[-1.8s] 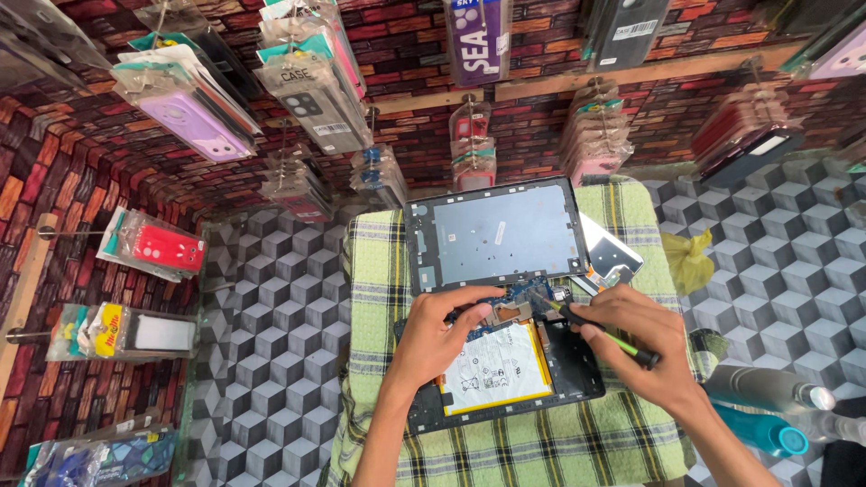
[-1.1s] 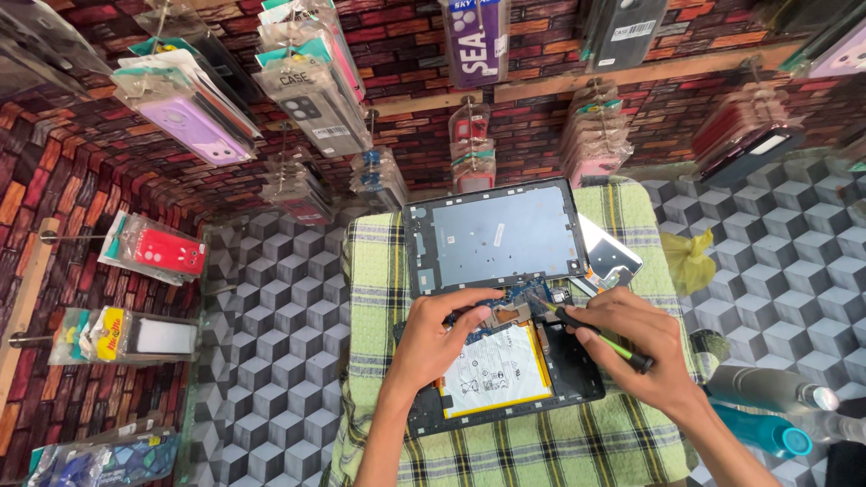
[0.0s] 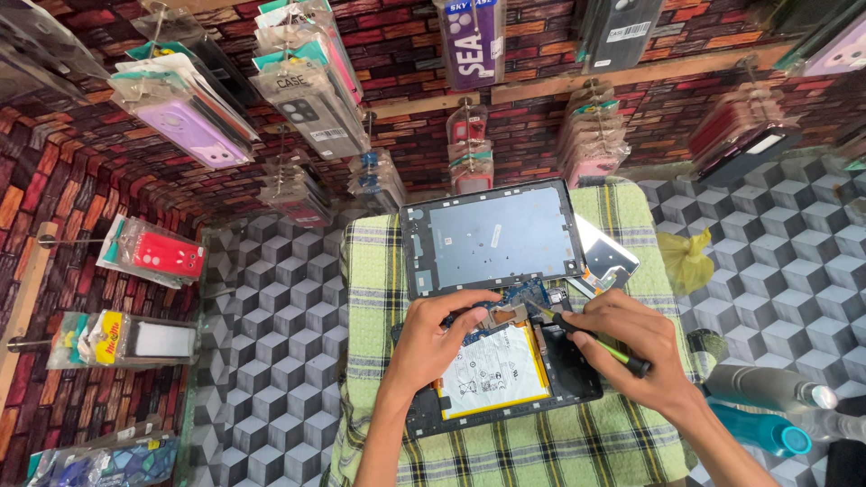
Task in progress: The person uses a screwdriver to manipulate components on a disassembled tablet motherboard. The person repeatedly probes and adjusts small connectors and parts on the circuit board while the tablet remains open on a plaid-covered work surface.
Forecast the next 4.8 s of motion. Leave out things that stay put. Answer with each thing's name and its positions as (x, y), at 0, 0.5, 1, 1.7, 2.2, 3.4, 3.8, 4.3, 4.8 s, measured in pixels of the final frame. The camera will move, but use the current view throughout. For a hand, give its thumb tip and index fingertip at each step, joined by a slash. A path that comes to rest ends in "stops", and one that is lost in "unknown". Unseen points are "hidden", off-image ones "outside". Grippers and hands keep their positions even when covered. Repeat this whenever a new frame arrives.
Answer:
green and black screwdriver: (590, 338) (591, 340) (589, 340) (588, 341) (587, 342) (558, 349) (556, 347) (572, 348) (582, 339)
left hand: (487, 312)/(496, 297) (487, 312)/(496, 297) (488, 312)/(497, 296) (488, 314)/(497, 297) (488, 313)/(497, 298) (487, 311)/(495, 295) (484, 312)/(491, 294) (502, 329)/(493, 293) (485, 325)/(500, 287)
right hand: (578, 338)/(572, 319) (578, 339)/(572, 320) (579, 340)/(571, 320) (576, 339)/(569, 320) (577, 339)/(569, 318) (555, 354)/(545, 323) (553, 353)/(541, 324) (564, 353)/(557, 332) (573, 347)/(566, 325)

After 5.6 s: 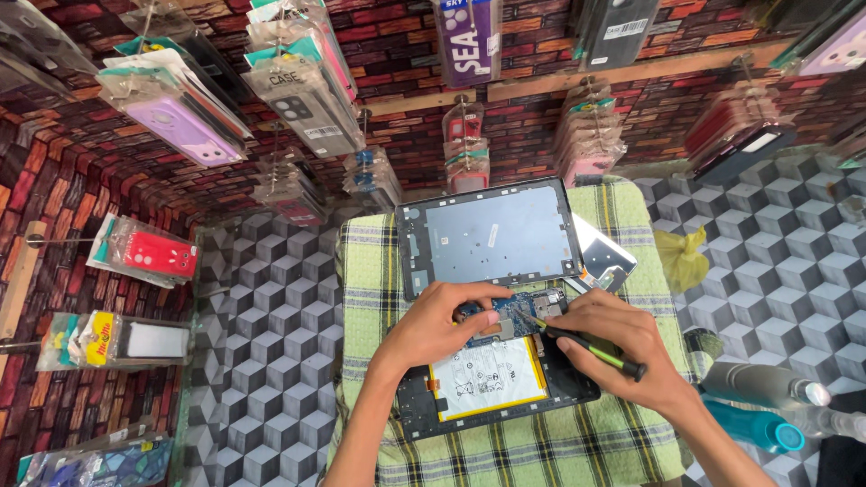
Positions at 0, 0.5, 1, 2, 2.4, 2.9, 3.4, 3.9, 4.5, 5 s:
green and black screwdriver: (579, 342) (583, 344) (580, 346) (581, 347) (580, 346) (579, 345) (580, 344) (582, 344) (595, 348) (602, 352)
right hand: (563, 345)/(553, 320) (568, 346)/(557, 327) (567, 349)/(555, 331) (566, 349)/(562, 342) (565, 348)/(561, 337) (564, 346)/(561, 337) (565, 346)/(559, 333) (569, 342)/(563, 335) (580, 339)/(579, 340) (585, 344)/(586, 347)

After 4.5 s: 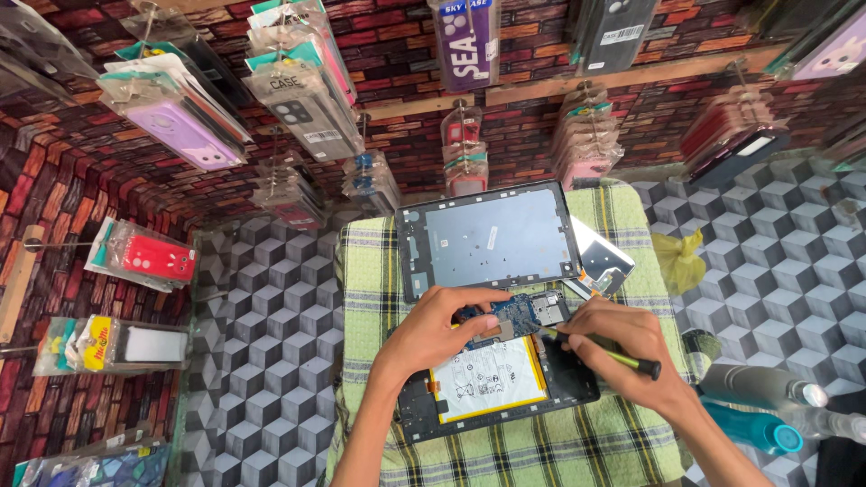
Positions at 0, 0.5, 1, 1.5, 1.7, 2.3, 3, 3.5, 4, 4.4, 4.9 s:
right hand: (578, 340)/(578, 341) (584, 345)/(585, 348) (584, 340)/(583, 339) (578, 333)/(578, 338) (577, 332)/(578, 337) (570, 336)/(570, 335) (562, 341)/(561, 332) (566, 340)/(567, 337) (572, 339)/(573, 335) (580, 346)/(579, 338) (578, 347)/(571, 338)

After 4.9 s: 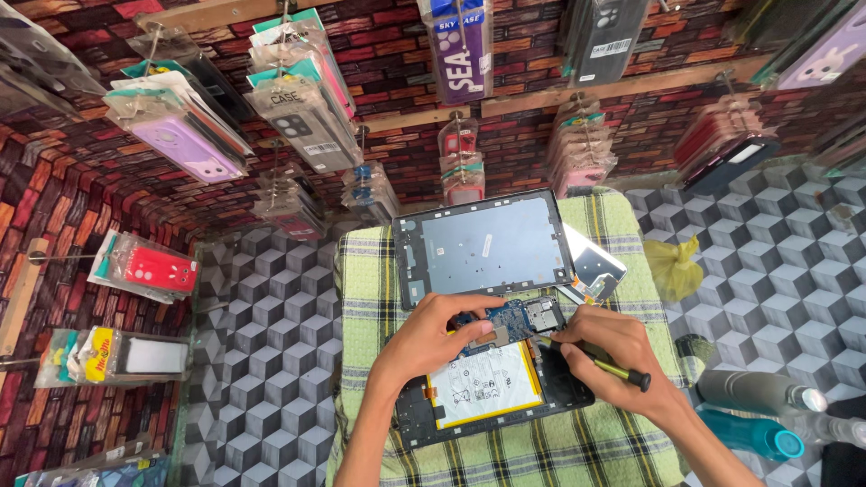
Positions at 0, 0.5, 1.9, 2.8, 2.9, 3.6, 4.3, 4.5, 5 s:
green and black screwdriver: (587, 358) (587, 357) (580, 354) (571, 353) (572, 349) (564, 349) stops
right hand: (570, 351)/(564, 342) (571, 349)/(565, 339) (555, 352)/(559, 339) (556, 356)/(565, 352) (556, 350)/(563, 346) (550, 352)/(559, 342) stops

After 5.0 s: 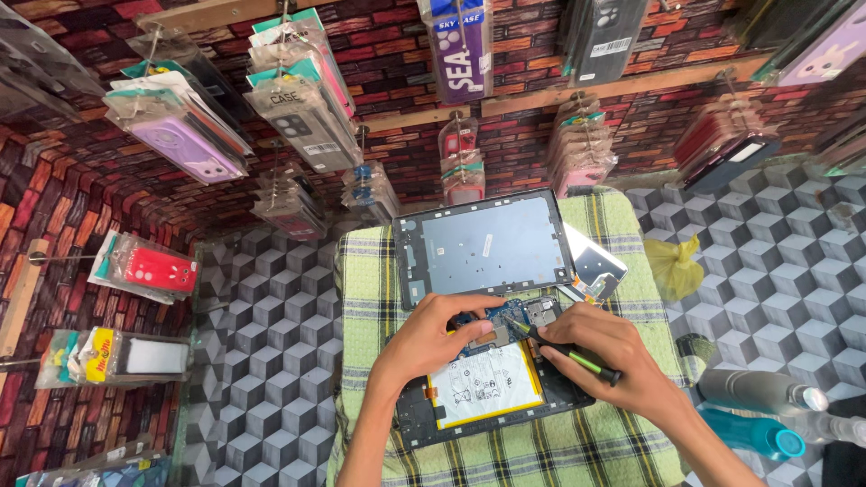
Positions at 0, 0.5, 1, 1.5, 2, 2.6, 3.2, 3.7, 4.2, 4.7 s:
green and black screwdriver: (560, 348) (577, 350) (578, 350) (585, 355) (583, 355) (586, 351) (598, 360) (596, 363) (582, 347) (565, 349)
right hand: (548, 356)/(547, 340) (561, 352)/(566, 342) (561, 348)/(569, 344) (569, 350)/(577, 351) (566, 350)/(576, 351) (569, 341)/(578, 343) (581, 350)/(591, 353) (578, 351)/(588, 354) (564, 343)/(574, 343) (550, 353)/(556, 343)

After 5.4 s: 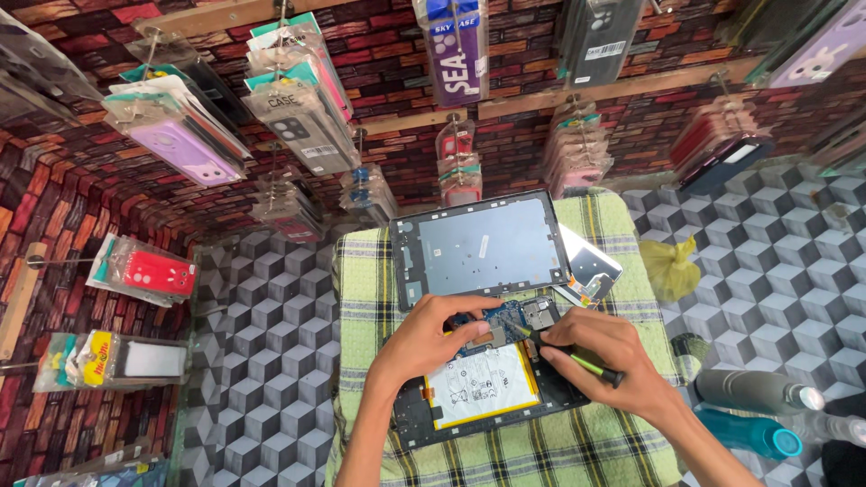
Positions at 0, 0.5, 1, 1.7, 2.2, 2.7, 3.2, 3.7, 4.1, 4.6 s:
green and black screwdriver: (563, 350) (575, 351) (581, 355) (584, 358) (568, 358) (580, 354) (582, 358) (588, 365) stops
right hand: (548, 353)/(556, 347) (558, 347)/(570, 345) (565, 345)/(578, 349) (566, 351)/(579, 353) (549, 354)/(555, 350) (560, 345)/(568, 342) (563, 349)/(570, 346) (571, 357)/(579, 355) stops

